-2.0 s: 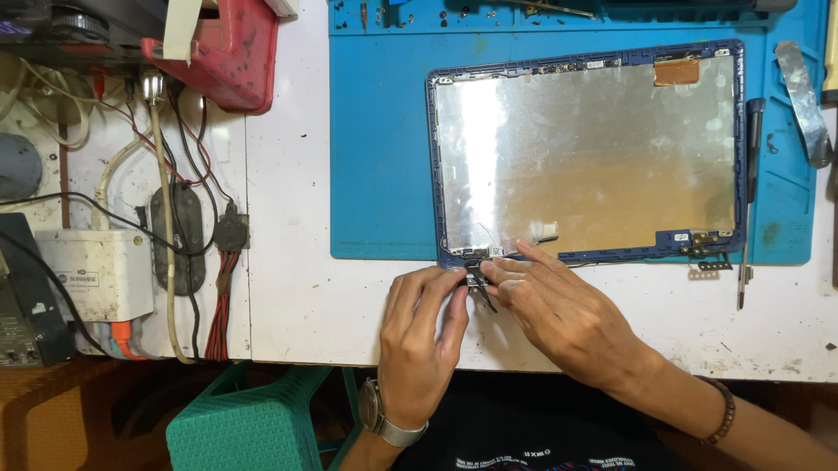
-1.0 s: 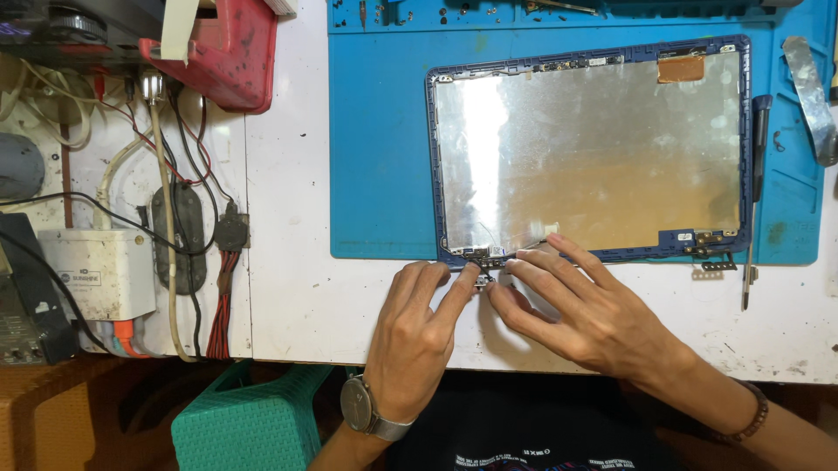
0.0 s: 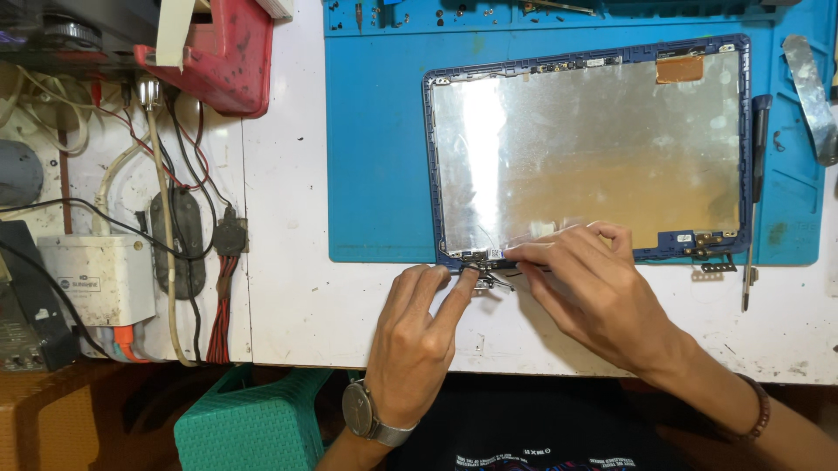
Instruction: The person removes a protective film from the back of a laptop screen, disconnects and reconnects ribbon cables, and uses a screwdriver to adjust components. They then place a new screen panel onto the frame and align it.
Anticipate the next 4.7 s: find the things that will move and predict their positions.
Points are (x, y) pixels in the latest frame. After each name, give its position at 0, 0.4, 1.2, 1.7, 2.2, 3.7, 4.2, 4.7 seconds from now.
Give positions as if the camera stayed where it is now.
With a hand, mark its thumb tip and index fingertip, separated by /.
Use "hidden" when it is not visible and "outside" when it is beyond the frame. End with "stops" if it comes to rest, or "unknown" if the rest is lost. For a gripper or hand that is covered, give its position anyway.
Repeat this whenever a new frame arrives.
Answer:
dark-handled screwdriver: (756, 194) (756, 194) (756, 194) (781, 202) hidden (752, 204) (723, 296) (705, 332)
left hand: (441, 291)/(472, 265) (437, 290)/(468, 266) (472, 303)/(493, 274) (477, 310)/(498, 264) (487, 296)/(490, 258) (487, 273)/(481, 261) (483, 271)/(471, 244) (479, 262)/(477, 254)
right hand: (526, 275)/(514, 255) (647, 238)/(651, 209) (777, 143)/(797, 126) (762, 146)/(789, 136) unknown

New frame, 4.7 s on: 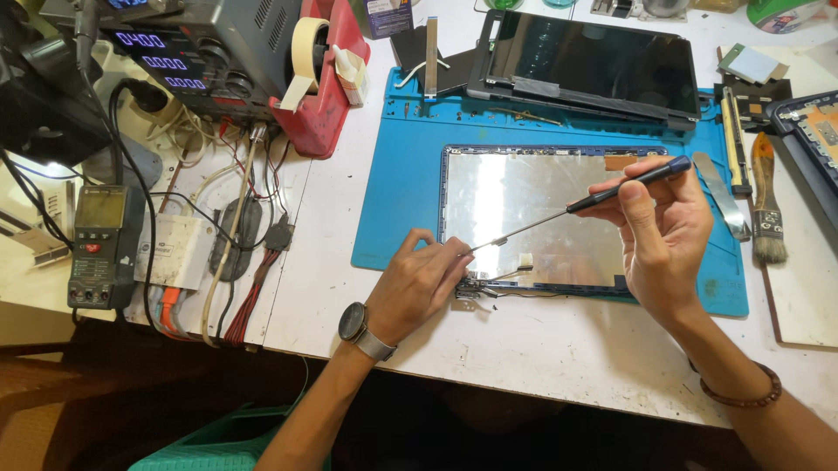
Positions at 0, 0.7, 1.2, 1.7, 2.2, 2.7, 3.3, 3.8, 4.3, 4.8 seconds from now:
dark-handled screwdriver: (579, 205) (563, 227) (573, 199) (505, 233) (508, 242) (512, 239) (499, 233) (485, 237) (592, 96) (580, 114)
left hand: (470, 265)/(469, 257) (469, 265)/(463, 264) (473, 277)/(473, 244) (443, 299)/(465, 262) (442, 297)/(466, 264) (447, 294)/(466, 263) (443, 271)/(471, 249) (439, 267)/(469, 252) (440, 102)/(440, 101) (424, 94)/(430, 114)
right hand: (631, 184)/(631, 175) (608, 226)/(623, 203) (600, 197)/(670, 158) (518, 248)/(547, 210) (497, 265)/(538, 221) (509, 259)/(529, 220) (510, 246)/(529, 206) (491, 269)/(514, 217) (613, 95)/(686, 31) (594, 125)/(655, 62)

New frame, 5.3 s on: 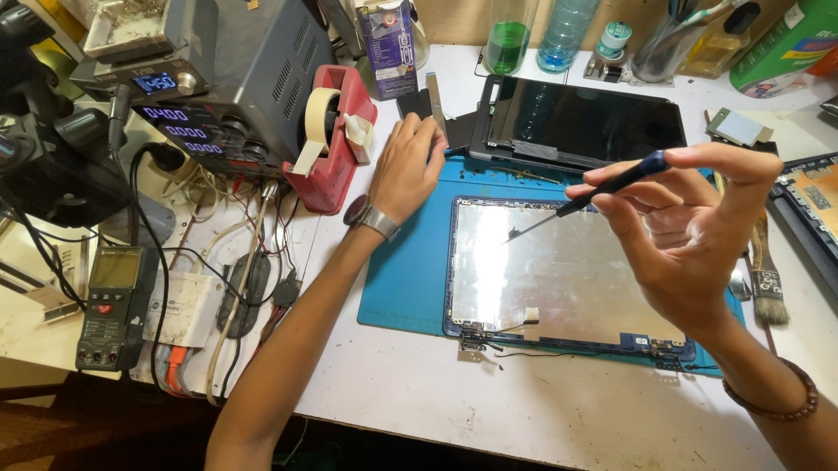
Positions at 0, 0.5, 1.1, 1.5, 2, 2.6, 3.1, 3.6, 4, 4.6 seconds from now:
dark-handled screwdriver: (583, 200) (579, 199) (573, 203) (576, 205) (569, 211) (584, 204) (581, 208) (500, 292) (500, 305) (502, 290)
left hand: (444, 148)/(442, 153) (475, 203)/(473, 213) (478, 213)/(477, 223) (474, 210)/(472, 220) (476, 210)/(478, 222) (475, 209)/(474, 221) (473, 208)/(479, 215) (456, 192)/(470, 206) (457, 196)/(464, 212) (421, 175)/(424, 174)
right hand: (597, 202)/(669, 169) (613, 199)/(688, 198) (608, 199)/(683, 191) (617, 203)/(678, 199) (607, 204)/(666, 196) (622, 201)/(667, 196) (618, 205)/(671, 191) (514, 297)/(542, 266) (492, 324)/(540, 287) (514, 308)/(547, 273)

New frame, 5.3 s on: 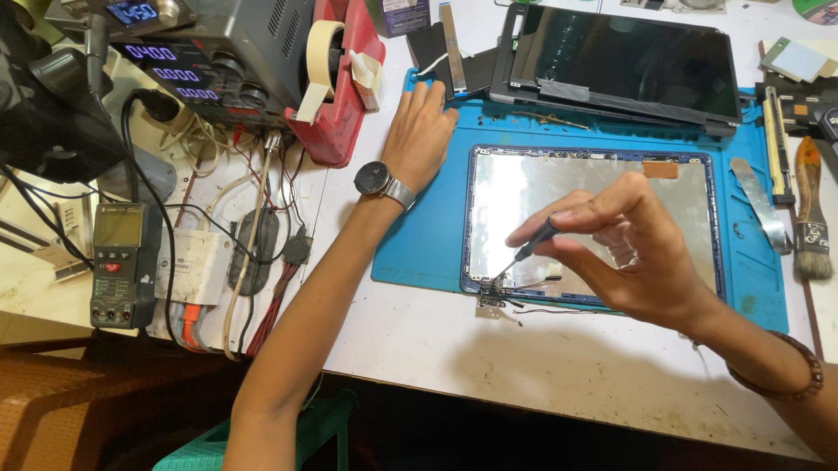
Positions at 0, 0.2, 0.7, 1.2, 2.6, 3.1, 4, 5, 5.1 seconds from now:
dark-handled screwdriver: (526, 250) (530, 258) (529, 256) (522, 261) (610, 150) (520, 245) (532, 271) (506, 288) (502, 290)
left hand: (438, 118)/(443, 130) (431, 115)/(444, 122) (451, 119)/(455, 118) (434, 103)/(434, 109) (493, 147)/(509, 161) (467, 117)/(494, 144) (472, 122)/(490, 149) (442, 105)/(453, 110) (444, 102)/(455, 108)
right hand: (547, 260)/(566, 222) (537, 278)/(577, 227) (528, 284)/(547, 243) (526, 290)/(543, 239) (640, 139)/(731, 122) (530, 258)/(565, 217) (525, 292)/(558, 259) (512, 314)/(507, 291) (515, 308)/(529, 281)

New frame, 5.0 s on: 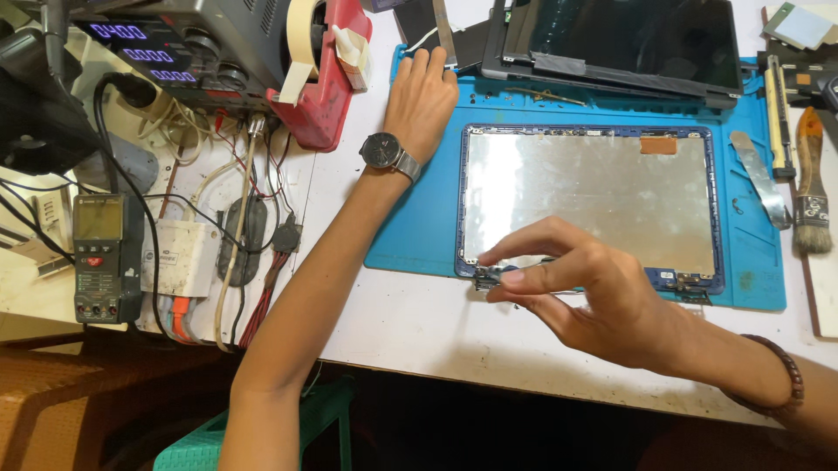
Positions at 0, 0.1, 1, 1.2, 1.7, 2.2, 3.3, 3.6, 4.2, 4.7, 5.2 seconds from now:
dark-handled screwdriver: (495, 275) (500, 279) (677, 76) (658, 81) (640, 92) (669, 94) (582, 241) (559, 249) (545, 250) (537, 259) (566, 276)
left hand: (429, 84)/(441, 89) (431, 80)/(443, 87) (493, 134)/(485, 119) (496, 134)/(489, 121) (495, 131)/(488, 118) (502, 115)/(501, 99) (498, 316)/(496, 293) stops
right hand: (502, 301)/(495, 278) (505, 295)/(518, 267) (710, 78)/(822, 60) (692, 88)/(800, 67) (696, 91)/(792, 72) (741, 80)/(788, 71) (583, 269)/(635, 244) (574, 275)/(622, 248) (551, 287)/(597, 242) (544, 295)/(587, 249) (534, 304)/(553, 276)

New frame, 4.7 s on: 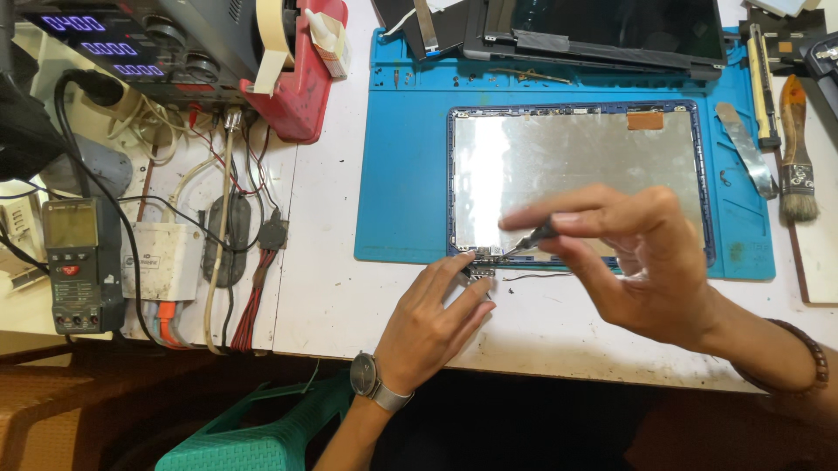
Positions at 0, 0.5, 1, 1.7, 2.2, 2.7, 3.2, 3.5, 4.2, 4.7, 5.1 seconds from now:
blue laptop lid with silver lining: (576, 183) (576, 183) (576, 183) (576, 183) (573, 181) (542, 176) (548, 179) stops
dark-handled screwdriver: (532, 239) (574, 257) outside (807, 153) (837, 150) stops
black laptop screen panel: (602, 26) (602, 26) (602, 26) (602, 26) (602, 26) (602, 26) (602, 26) (619, 0) outside (677, 7) (726, 20)
left hand: (492, 304)/(488, 281) (493, 307)/(490, 283) (499, 318)/(493, 271) (463, 287)/(487, 255) (445, 262)/(462, 256) (416, 263)/(438, 238) (445, 294)/(450, 248) (447, 291)/(448, 247) (443, 291)/(441, 246) (440, 294)/(444, 254) (454, 291)/(459, 252)
right hand: (537, 278)/(579, 228) (527, 288)/(546, 258) (785, 88)/(779, 71) (719, 136)/(741, 115) (716, 185)/(702, 174) (712, 181)/(695, 157) (742, 2)/outside (671, 21)/(732, 11) outside (768, 28)/outside (775, 89)/(792, 45)

